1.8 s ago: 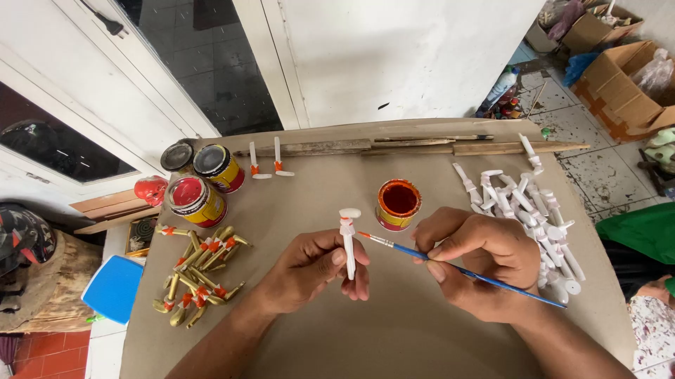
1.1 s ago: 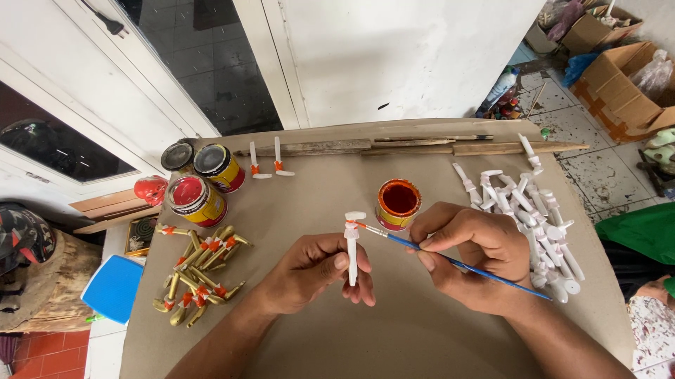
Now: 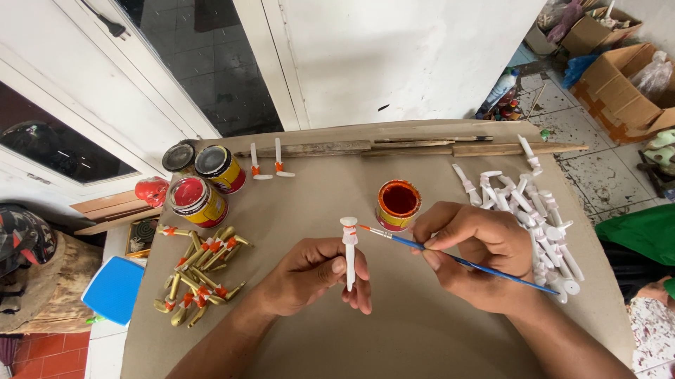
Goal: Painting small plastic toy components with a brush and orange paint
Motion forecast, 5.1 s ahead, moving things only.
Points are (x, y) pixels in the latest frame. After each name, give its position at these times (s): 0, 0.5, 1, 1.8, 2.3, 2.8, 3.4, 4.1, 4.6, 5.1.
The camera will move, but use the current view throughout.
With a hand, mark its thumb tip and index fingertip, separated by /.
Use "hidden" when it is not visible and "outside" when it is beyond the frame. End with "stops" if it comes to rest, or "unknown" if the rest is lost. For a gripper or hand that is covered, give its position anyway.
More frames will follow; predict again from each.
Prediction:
white plastic toy leg with orange band: (350, 248) (351, 246) (342, 205) (347, 218) (351, 216) (348, 218) (348, 218) (350, 228) (353, 230) (356, 235)
blue-handled paintbrush: (459, 260) (463, 260) (467, 251) (473, 270) (477, 267) (464, 269) (456, 268) (430, 251) (415, 253) (414, 241)
left hand: (345, 262)/(364, 280) (347, 261)/(366, 277) (349, 227)/(346, 231) (351, 231)/(341, 225) (342, 225)/(342, 219) (340, 230)/(336, 220) (342, 230)/(341, 220) (348, 239)/(340, 236) (353, 242)/(344, 246) (357, 247)/(344, 251)
right hand: (424, 253)/(437, 249) (428, 250)/(440, 247) (424, 242)/(439, 241) (436, 262)/(446, 260) (437, 259)/(449, 255) (424, 251)/(433, 253) (420, 250)/(428, 253) (406, 247)/(382, 227) (392, 242)/(389, 243) (390, 232)/(382, 229)

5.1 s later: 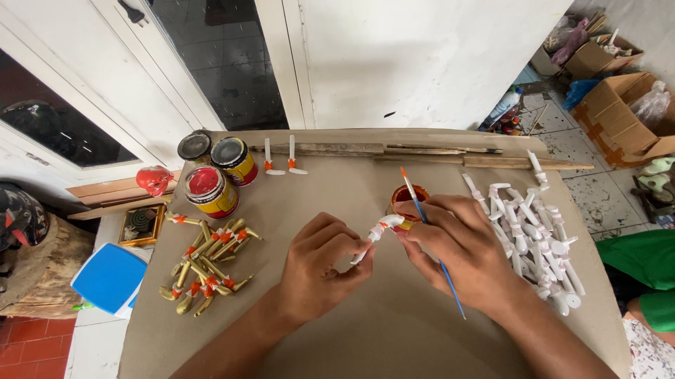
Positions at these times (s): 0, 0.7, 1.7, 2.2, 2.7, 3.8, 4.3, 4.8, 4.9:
white plastic toy leg with orange band: (376, 234) (380, 242) (384, 245) (383, 244) (383, 245) (378, 238) (375, 231) stops
blue-handled paintbrush: (433, 243) (425, 245) (434, 238) (427, 237) (424, 236) (463, 222) (487, 203) (486, 215) (476, 228)
left hand: (375, 246)/(363, 249) (378, 251)/(361, 264) (380, 256)/(366, 269) (381, 254)/(366, 265) (383, 254)/(368, 264) (378, 249)/(365, 254) (373, 244)/(361, 249) stops
right hand: (409, 233)/(403, 229) (404, 241)/(396, 236) (404, 234)/(407, 228) (400, 241)/(400, 225) (400, 238)/(398, 226) (424, 233)/(431, 220) (480, 238)/(460, 202) (445, 219)/(455, 213) (440, 232)/(446, 228)

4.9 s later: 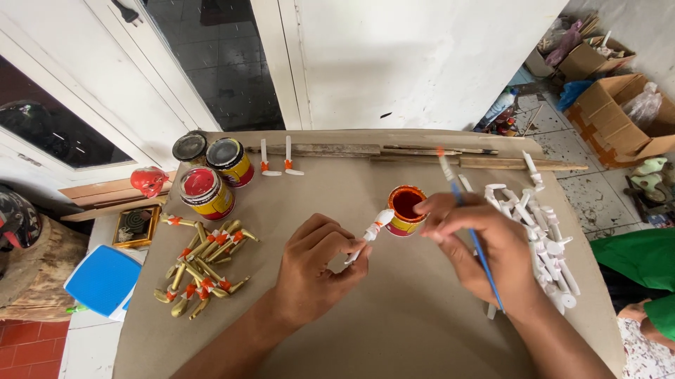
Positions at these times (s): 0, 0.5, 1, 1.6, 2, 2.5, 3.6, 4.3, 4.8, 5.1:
white plastic toy leg with orange band: (371, 233) (368, 234) (372, 252) (374, 255) (373, 250) (367, 238) (364, 237) (365, 235) (363, 232) (363, 223)
blue-handled paintbrush: (470, 230) (431, 251) (424, 253) (423, 255) (427, 253) (434, 252) (420, 251) (428, 250) (440, 249) (522, 272)
left hand: (369, 245)/(358, 249) (368, 245)/(356, 251) (373, 259)/(360, 261) (374, 260)/(359, 262) (373, 258)/(358, 262) (366, 250)/(354, 253) (365, 247)/(351, 255) (364, 245)/(349, 255) (363, 243)/(348, 253) (359, 241)/(354, 245)
right hand: (435, 234)/(441, 230) (416, 251)/(410, 260) (417, 243)/(411, 258) (425, 250)/(411, 262) (413, 246)/(412, 259) (401, 261)/(419, 263) (396, 260)/(402, 258) (397, 260)/(405, 253) (408, 258)/(412, 250) (540, 286)/(469, 242)

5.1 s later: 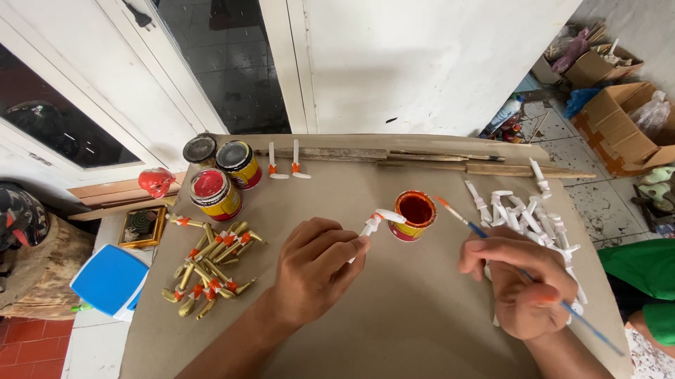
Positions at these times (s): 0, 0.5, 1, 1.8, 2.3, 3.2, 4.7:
blue-handled paintbrush: (529, 277) (518, 271) (500, 270) (489, 275) (487, 275) (487, 277) (483, 282)
right hand: (548, 291)/(477, 246) (474, 260)/(451, 240) (448, 261)/(455, 250) (437, 261)/(446, 252) (434, 260)/(443, 256) stops

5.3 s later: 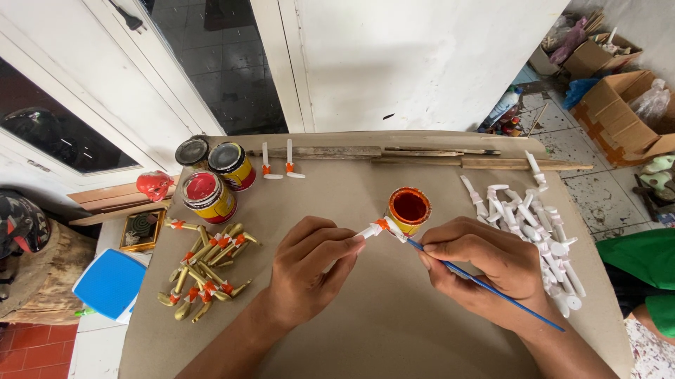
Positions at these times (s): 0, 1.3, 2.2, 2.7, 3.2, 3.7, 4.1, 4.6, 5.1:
blue-handled paintbrush: (472, 278) (473, 285) (470, 286) (468, 286) (466, 286) (464, 288) (471, 293) stops
left hand: (360, 246)/(360, 244) (360, 245)/(357, 244) (362, 246)/(359, 247) (361, 246)/(358, 245) (361, 246)/(358, 245) (360, 245)/(355, 245) (355, 239)/(349, 234) stops

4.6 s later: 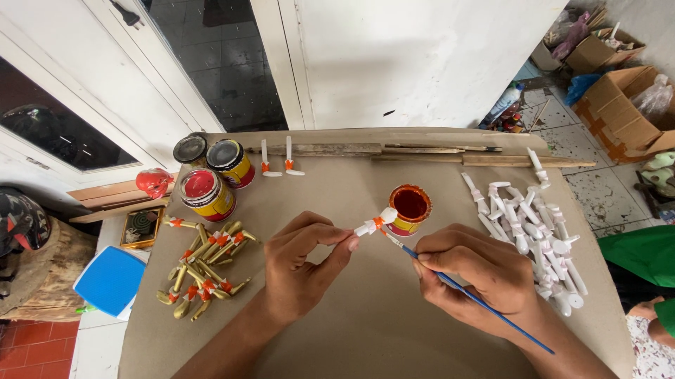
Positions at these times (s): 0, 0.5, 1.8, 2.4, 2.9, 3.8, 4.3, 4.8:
white plastic toy leg with orange band: (369, 226) (370, 227) (370, 228) (367, 227) (373, 231) (371, 230) (374, 233) (377, 237)
blue-handled paintbrush: (467, 292) (469, 292) (469, 294) (495, 306) (485, 296) (484, 282) (485, 285) (490, 286)
left hand: (355, 239)/(349, 234) (356, 240)/(352, 235) (356, 240)/(350, 237) (354, 237)/(356, 240) (359, 238)/(359, 238) (357, 242)/(353, 245) (360, 244)/(357, 244) (361, 248)/(360, 248)
right hand: (418, 260)/(429, 263) (418, 260)/(427, 261) (420, 260)/(430, 264) (443, 273)/(458, 270) (431, 266)/(445, 266) (423, 265)/(425, 257) stops

